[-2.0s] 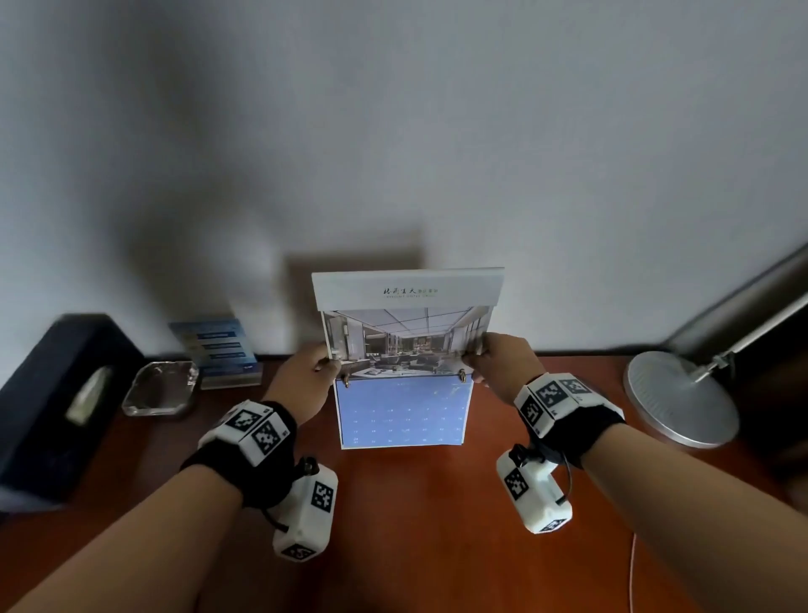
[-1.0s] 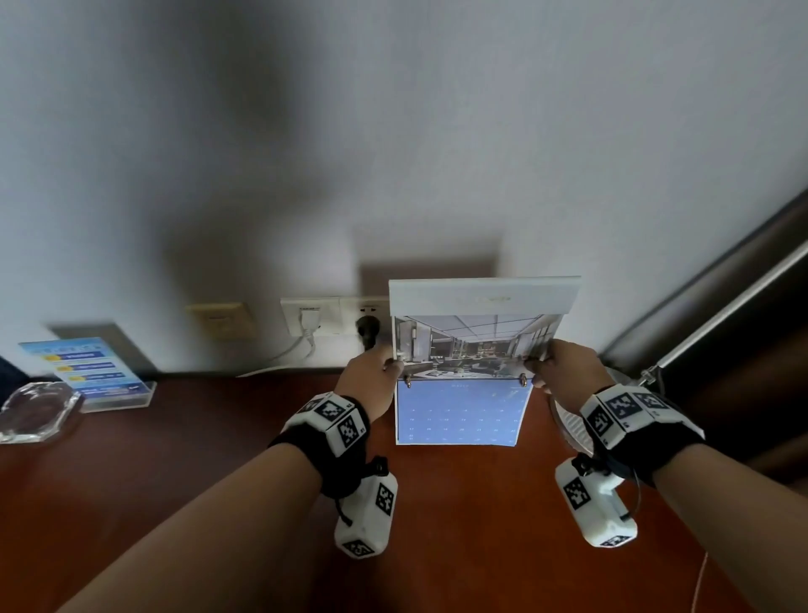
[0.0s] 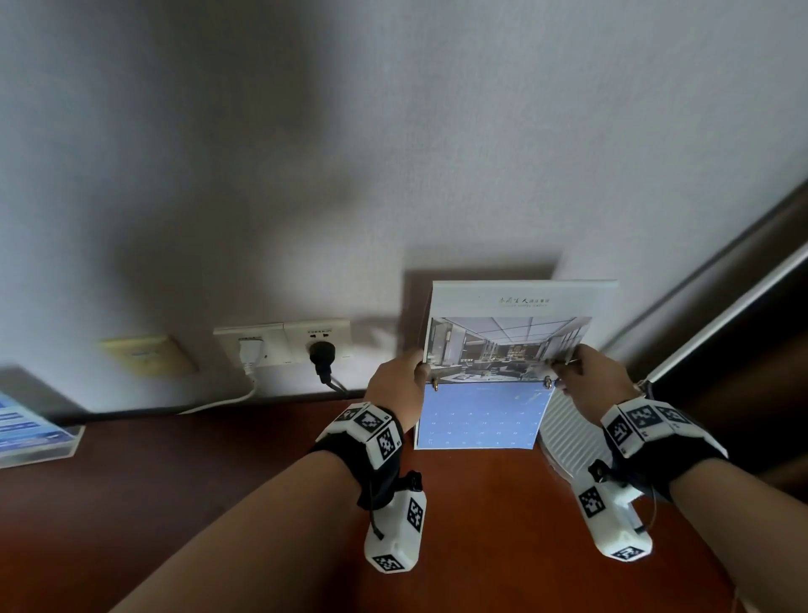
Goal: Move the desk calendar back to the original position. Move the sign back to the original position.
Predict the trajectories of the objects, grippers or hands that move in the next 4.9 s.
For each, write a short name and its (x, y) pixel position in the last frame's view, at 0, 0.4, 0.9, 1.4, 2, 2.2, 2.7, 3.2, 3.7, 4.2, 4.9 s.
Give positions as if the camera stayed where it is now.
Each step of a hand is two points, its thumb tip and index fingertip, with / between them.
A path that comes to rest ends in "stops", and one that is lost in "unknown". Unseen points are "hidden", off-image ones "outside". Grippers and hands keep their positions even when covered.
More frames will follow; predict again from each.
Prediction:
desk calendar: (500, 368) (500, 363) (522, 358) stops
blue sign in acrylic stand: (28, 432) (28, 432) (28, 432) (28, 432) (28, 432) (28, 432) (32, 422) (39, 425) (69, 428) (200, 432) (343, 426)
left hand: (424, 360)/(419, 375) (421, 367)/(421, 362) (376, 398)/(382, 381) (171, 455)/(196, 456) outside outside outside outside outside (87, 428)/(115, 433) (268, 419)/(283, 425)
right hand: (554, 361)/(558, 367) (562, 372)/(562, 349) (517, 405)/(522, 409) (309, 443)/(309, 451) (79, 464)/(80, 470) (50, 445)/(63, 448) (3, 400)/(20, 389) (8, 405)/(21, 408) (24, 405)/(47, 407) (175, 419)/(185, 419) (347, 408)/(347, 417)

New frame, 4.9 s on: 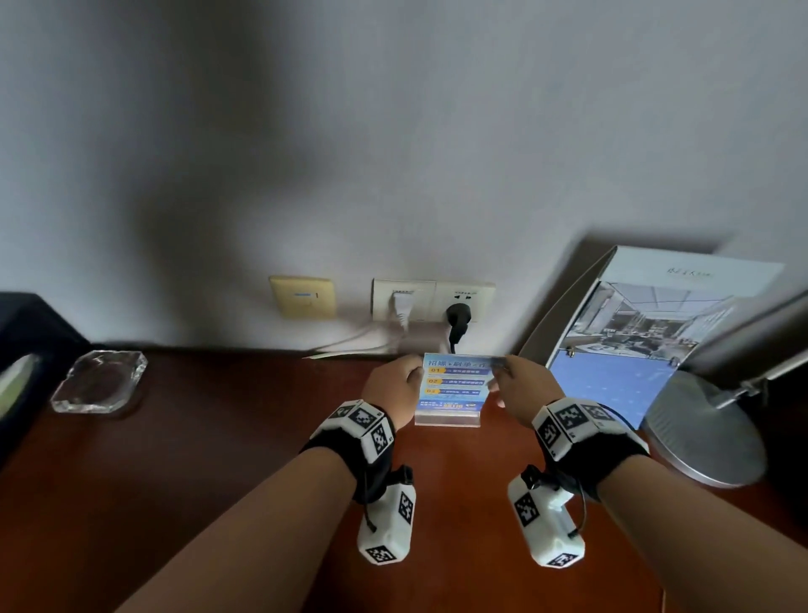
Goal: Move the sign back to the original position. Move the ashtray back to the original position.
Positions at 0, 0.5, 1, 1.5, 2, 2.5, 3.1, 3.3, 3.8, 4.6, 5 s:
blue sign in acrylic stand: (453, 388) (481, 376) (490, 376) (506, 378) stops
glass ashtray: (100, 382) (100, 382) (100, 382) (100, 382) (100, 382) (100, 382) (121, 382) (120, 384) (148, 386) (327, 394) (386, 393)
left hand: (418, 367)/(425, 375) (452, 353)/(458, 351) (458, 354)/(461, 346) (396, 389)/(409, 390) (170, 418)/(182, 421) (67, 400)/(73, 401) (86, 390)/(78, 381) (79, 392)/(80, 382) (106, 403)/(105, 392) (300, 402)/(300, 396) (358, 400)/(355, 390)
right hand: (495, 365)/(486, 375) (516, 349)/(518, 364) (520, 351)/(523, 360) (474, 388)/(477, 399) (277, 399)/(289, 404) (152, 403)/(154, 407) (121, 388)/(128, 391) (126, 388)/(127, 390) (145, 398)/(169, 387) (332, 408)/(348, 397) (394, 411)/(410, 396)

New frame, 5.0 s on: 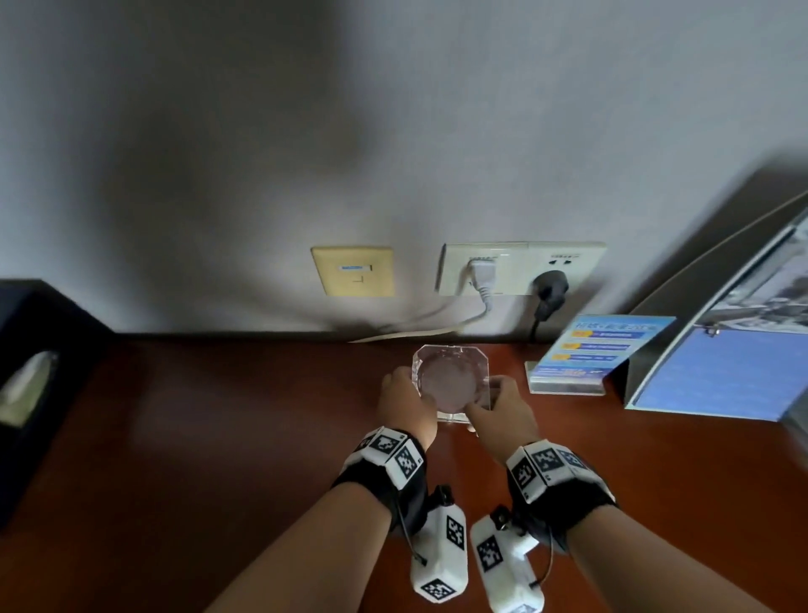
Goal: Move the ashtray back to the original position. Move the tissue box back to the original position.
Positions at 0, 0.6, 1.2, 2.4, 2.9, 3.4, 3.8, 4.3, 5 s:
glass ashtray: (451, 380) (476, 378) (474, 379) hidden hidden hidden hidden hidden (404, 385)
dark tissue box: (35, 373) (35, 373) (35, 373) (45, 366) (68, 384) (75, 395) (88, 397) (159, 374) (303, 364)
left hand: (420, 392)/(415, 379) (453, 388)/(439, 375) (457, 398)/(439, 366) outside outside outside outside outside (138, 417)/(91, 311)
right hand: (466, 404)/(481, 384) (495, 395)/(500, 382) (499, 401)/(501, 380) (65, 368)/(49, 328) (8, 341)/outside (35, 345)/outside (57, 352)/outside (160, 355)/(111, 286) (315, 381)/(317, 304)

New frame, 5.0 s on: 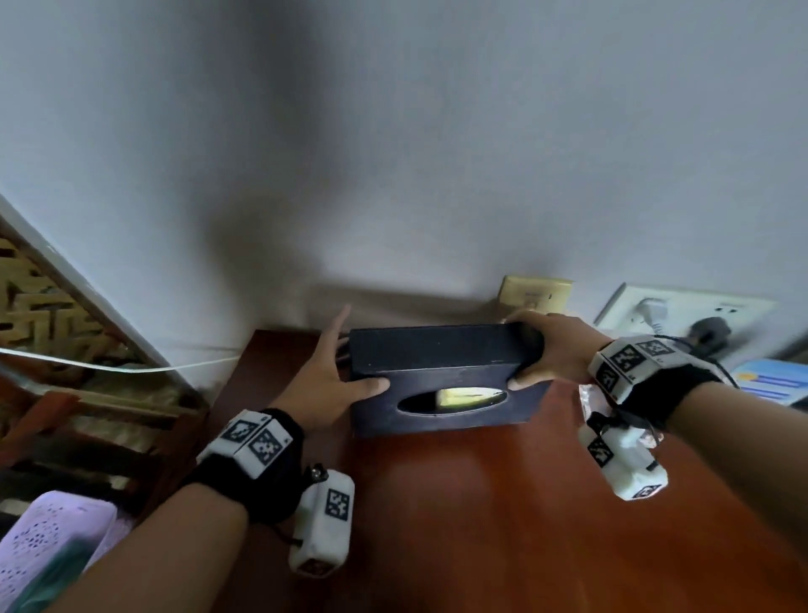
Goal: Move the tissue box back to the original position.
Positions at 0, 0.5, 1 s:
dark tissue box: (444, 377) (480, 397) (476, 388)
left hand: (389, 391)/(352, 304) (415, 344)/(393, 336) (420, 343)/(411, 348)
right hand: (508, 385)/(501, 322) (530, 373)/(563, 364) (515, 381)/(547, 370)

